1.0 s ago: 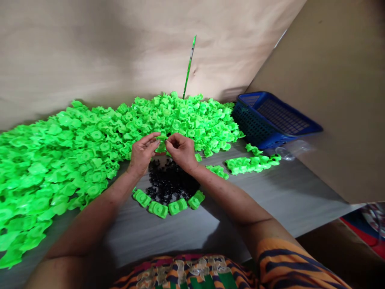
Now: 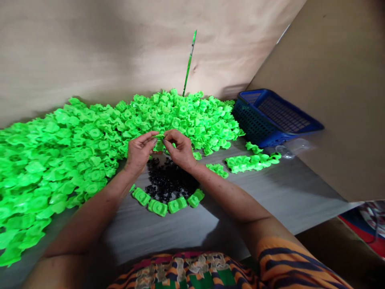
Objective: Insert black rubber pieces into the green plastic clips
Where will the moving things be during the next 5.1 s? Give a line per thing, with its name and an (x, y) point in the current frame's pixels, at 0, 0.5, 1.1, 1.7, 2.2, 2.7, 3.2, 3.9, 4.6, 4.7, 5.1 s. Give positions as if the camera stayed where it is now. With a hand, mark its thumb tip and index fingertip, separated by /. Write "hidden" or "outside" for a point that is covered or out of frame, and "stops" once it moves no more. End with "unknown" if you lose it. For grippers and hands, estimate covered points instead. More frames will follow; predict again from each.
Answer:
green plastic clip: (159, 141) (157, 139) (153, 137) (154, 138) (154, 136) (154, 137) (153, 137) (152, 138) (158, 137) stops
small black rubber piece: hidden hidden hidden (159, 149) (158, 147) (156, 148) (157, 149) (162, 149) (162, 142) stops
left hand: (162, 139)/(158, 133) (158, 135)/(155, 130) (154, 141)/(151, 126) (153, 140)/(150, 125) (154, 141)/(152, 124) (155, 142)/(153, 126) (156, 141)/(150, 125) (153, 140)/(149, 125) (155, 149)/(154, 124) (155, 148)/(155, 125) (160, 141)/(155, 126)
right hand: (162, 139)/(167, 144) (161, 137)/(166, 140) (160, 159)/(155, 159) (163, 156)/(165, 154) (159, 150)/(162, 149) (157, 151)/(152, 150) (156, 150)/(155, 149) (165, 148)/(159, 151) (160, 141)/(160, 141) stops

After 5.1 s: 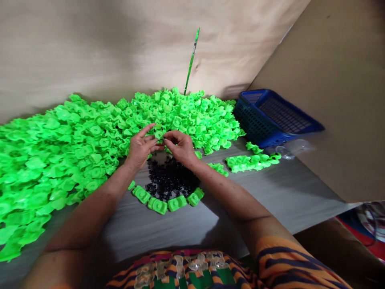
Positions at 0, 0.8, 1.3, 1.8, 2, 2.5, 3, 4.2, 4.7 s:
green plastic clip: (159, 135) (159, 133) (159, 133) (159, 133) (159, 133) (160, 133) (160, 133) (161, 135) (172, 126)
left hand: (161, 139)/(156, 124) (160, 138)/(155, 122) (161, 138)/(155, 121) (161, 138)/(155, 121) (162, 138)/(156, 121) (162, 139)/(158, 122) (161, 138)/(157, 121) (163, 140)/(159, 123) (142, 156)/(153, 154)
right hand: (162, 140)/(161, 139) (162, 139)/(163, 139) (163, 139)/(164, 139) (162, 139)/(164, 140) (162, 139)/(165, 141) (162, 138)/(165, 141) (160, 137)/(165, 140) (160, 139)/(167, 137) (170, 126)/(177, 125)

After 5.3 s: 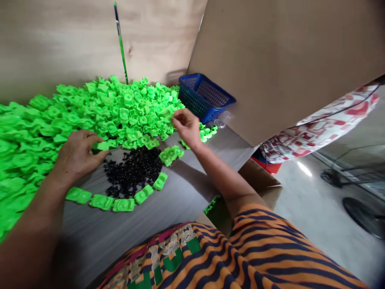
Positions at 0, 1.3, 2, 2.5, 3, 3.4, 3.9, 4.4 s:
green plastic clip: (168, 115) (220, 133) stops
green plastic clip: (102, 146) (90, 135) (87, 136) (104, 138) stops
left hand: (107, 146)/(104, 143) (99, 141)/(96, 128) (86, 133)/(87, 124) (102, 134)/(106, 122) (104, 143)/(110, 123) (104, 134)/(109, 124) (101, 131)/(106, 123) (100, 131)/(106, 124)
right hand: (170, 119)/(174, 118) (122, 153)/(121, 154) (117, 148)/(117, 150) (112, 136)/(107, 138) (113, 137)/(108, 135) (114, 137)/(109, 134) (110, 135)/(107, 137) (108, 135)/(106, 137)

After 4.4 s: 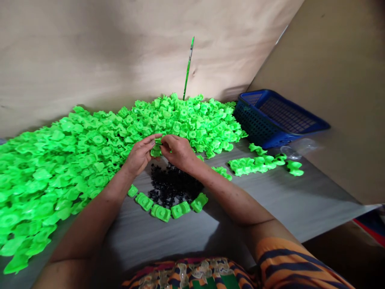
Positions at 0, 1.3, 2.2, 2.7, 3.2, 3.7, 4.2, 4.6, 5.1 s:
green plastic clip: (156, 148) (154, 146) (146, 143) (147, 140) (148, 141) (149, 140) (152, 143) stops
left hand: (157, 141)/(161, 135) (157, 140)/(159, 136) (144, 133)/(147, 131) (150, 142)/(147, 129) (150, 143)/(148, 130) (151, 143)/(148, 127) (153, 144)/(152, 133) (153, 145)/(154, 134) (152, 148)/(154, 134)
right hand: (160, 145)/(158, 146) (153, 141)/(159, 140) (158, 155)/(157, 157) (162, 165)/(158, 167) (159, 166)/(157, 167) (165, 158)/(163, 157) (159, 147)/(161, 146) (157, 149)/(160, 147) (157, 150)/(158, 149)

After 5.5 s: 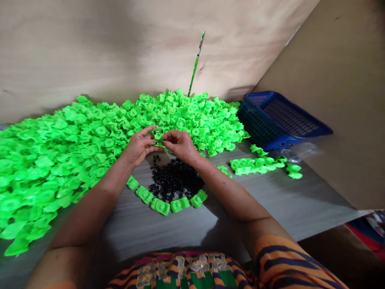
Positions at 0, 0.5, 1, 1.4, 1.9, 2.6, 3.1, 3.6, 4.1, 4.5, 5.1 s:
green plastic clip: (159, 137) (161, 136) (159, 134) (159, 133) (159, 134) (159, 136) (158, 133) (161, 131) (180, 122) (190, 120) (320, 183)
left hand: (158, 142)/(159, 127) (162, 142)/(160, 126) (160, 139)/(158, 124) (161, 139)/(158, 124) (161, 140)/(158, 122) (160, 141)/(160, 125) (159, 137)/(156, 120) (164, 139)/(160, 121) (152, 158)/(157, 157) (154, 158)/(156, 160) (153, 157)/(156, 156)
right hand: (161, 143)/(162, 142) (162, 141)/(164, 141) (159, 142)/(165, 141) (161, 139)/(165, 142) (160, 139)/(164, 143) (161, 141)/(164, 144) (159, 136)/(167, 135) (157, 138)/(164, 134) (174, 120)/(180, 123) (180, 120)/(185, 124) (319, 188)/(315, 183)

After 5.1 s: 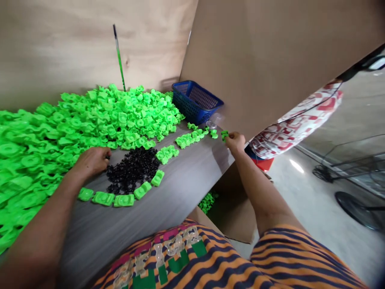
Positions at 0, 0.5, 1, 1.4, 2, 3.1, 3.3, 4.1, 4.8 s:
green plastic clip: hidden hidden (146, 122) (136, 119) (120, 138) (105, 132) (107, 134) (118, 140) (119, 142)
left hand: (105, 158)/(110, 157) (109, 155)/(115, 153) (112, 154)/(118, 154) (116, 156)/(123, 156) (117, 152)/(119, 146) (109, 134)/(95, 135) (111, 137)/(101, 127) (118, 145)/(118, 131) (119, 138)/(120, 133)
right hand: (226, 139)/(225, 137) (220, 127)/(219, 125) (147, 126)/(144, 119) (138, 124)/(134, 118) (124, 140)/(121, 134) (125, 155)/(126, 158) (124, 155)/(126, 158) (123, 139)/(122, 142) (122, 139)/(122, 142)

